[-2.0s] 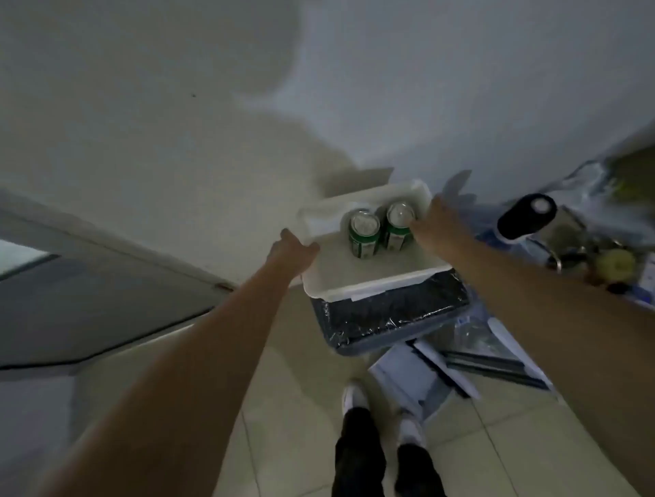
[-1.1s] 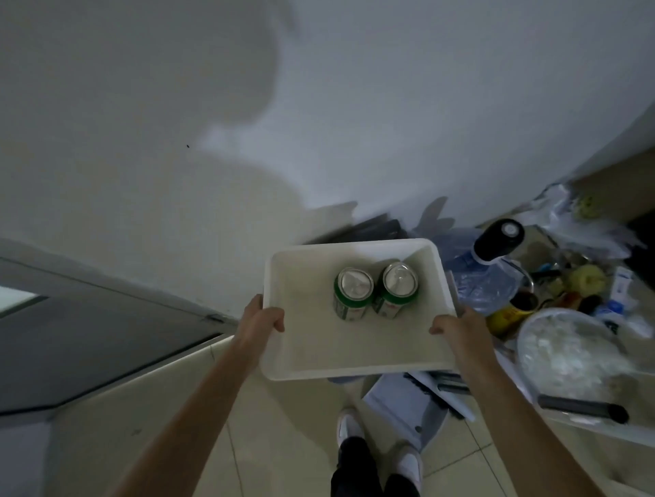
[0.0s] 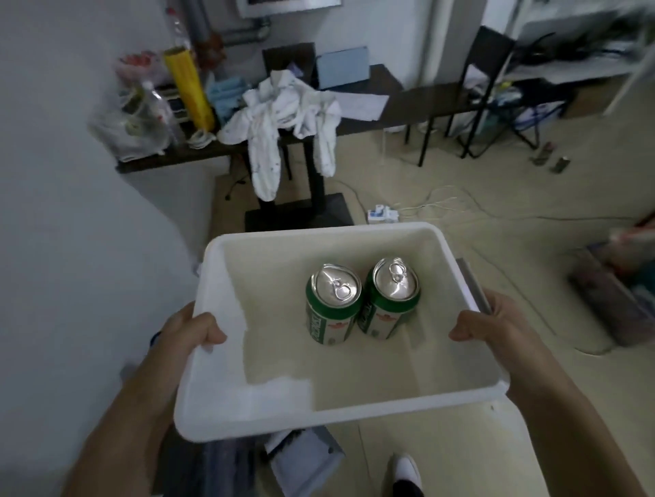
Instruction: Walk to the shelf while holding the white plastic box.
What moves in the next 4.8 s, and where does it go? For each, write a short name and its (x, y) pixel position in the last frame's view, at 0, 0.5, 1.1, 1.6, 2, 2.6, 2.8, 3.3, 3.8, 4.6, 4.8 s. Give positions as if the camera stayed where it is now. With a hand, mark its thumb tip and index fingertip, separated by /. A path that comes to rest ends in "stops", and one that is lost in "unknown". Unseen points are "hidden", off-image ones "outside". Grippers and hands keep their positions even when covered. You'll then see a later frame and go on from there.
white plastic box: (340, 330) (609, 215) outside outside outside outside outside outside outside outside outside
green soda can: (333, 303) (600, 202) outside outside outside outside outside outside outside outside outside
green soda can: (389, 297) (650, 212) outside outside outside outside outside outside outside outside outside
left hand: (222, 329)/(220, 310) (473, 197)/(506, 184) (624, 62)/(626, 69) outside outside outside outside outside outside outside outside
right hand: (452, 338)/(441, 320) outside outside outside outside outside outside outside outside outside outside

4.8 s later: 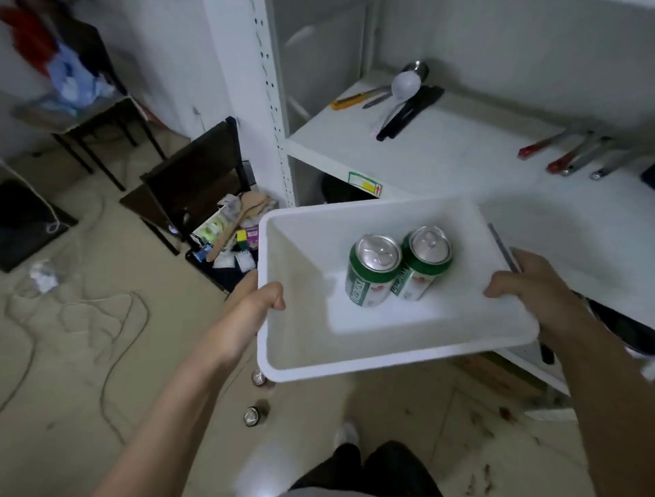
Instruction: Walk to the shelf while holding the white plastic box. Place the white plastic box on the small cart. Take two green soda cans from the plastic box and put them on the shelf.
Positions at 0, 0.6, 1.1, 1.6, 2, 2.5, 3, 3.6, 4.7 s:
white plastic box: (387, 289) (314, 205) (299, 252) (300, 270) (296, 267) stops
green soda can: (372, 270) (299, 203) (290, 250) (291, 266) (290, 263) (290, 263) (287, 271) (285, 269) (449, 104)
green soda can: (422, 262) (323, 185) (303, 234) (304, 250) (303, 249) (303, 249) (301, 256) (307, 248) (499, 123)
left hand: (279, 305)/(292, 296) (265, 240)/(265, 233) (271, 281)/(270, 276) (276, 295)/(271, 295) (266, 280)/(249, 282) (301, 272)/(277, 267) (298, 274)/(279, 269) (300, 275)/(282, 264) (449, 125)/(452, 95)
right hand: (480, 289)/(473, 271) (357, 188)/(347, 179) (327, 231)/(326, 230) (325, 250)/(326, 247) (319, 247)/(318, 231) (304, 260)/(311, 251) (299, 267)/(306, 252) (305, 259)/(304, 242) (501, 118)/(511, 102)

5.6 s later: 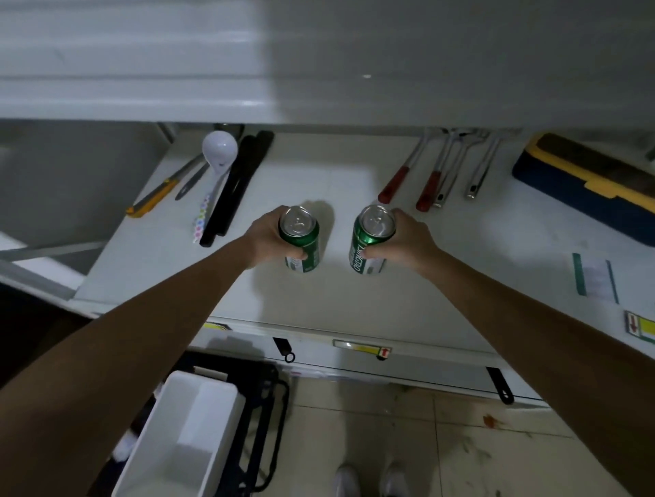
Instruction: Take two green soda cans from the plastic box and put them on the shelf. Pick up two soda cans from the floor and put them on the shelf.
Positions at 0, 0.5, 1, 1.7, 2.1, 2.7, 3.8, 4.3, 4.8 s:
green soda can: (372, 239) (353, 245) (351, 252) stops
left hand: (302, 260)/(302, 219) (289, 263)/(291, 221) (259, 277)/(241, 219) outside outside outside outside outside outside
right hand: (359, 253)/(374, 221) (341, 263)/(355, 228) (335, 242)/(365, 182) (41, 455)/(41, 411) outside outside outside outside outside

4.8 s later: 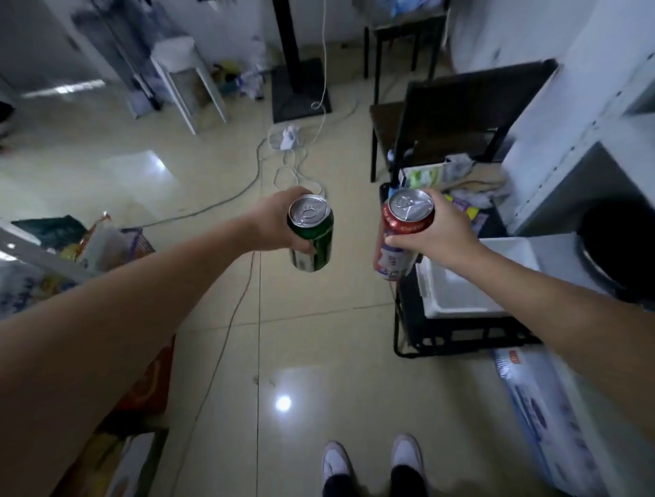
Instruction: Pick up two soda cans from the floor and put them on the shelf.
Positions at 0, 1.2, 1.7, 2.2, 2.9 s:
green soda can: (310, 233) hidden outside outside hidden

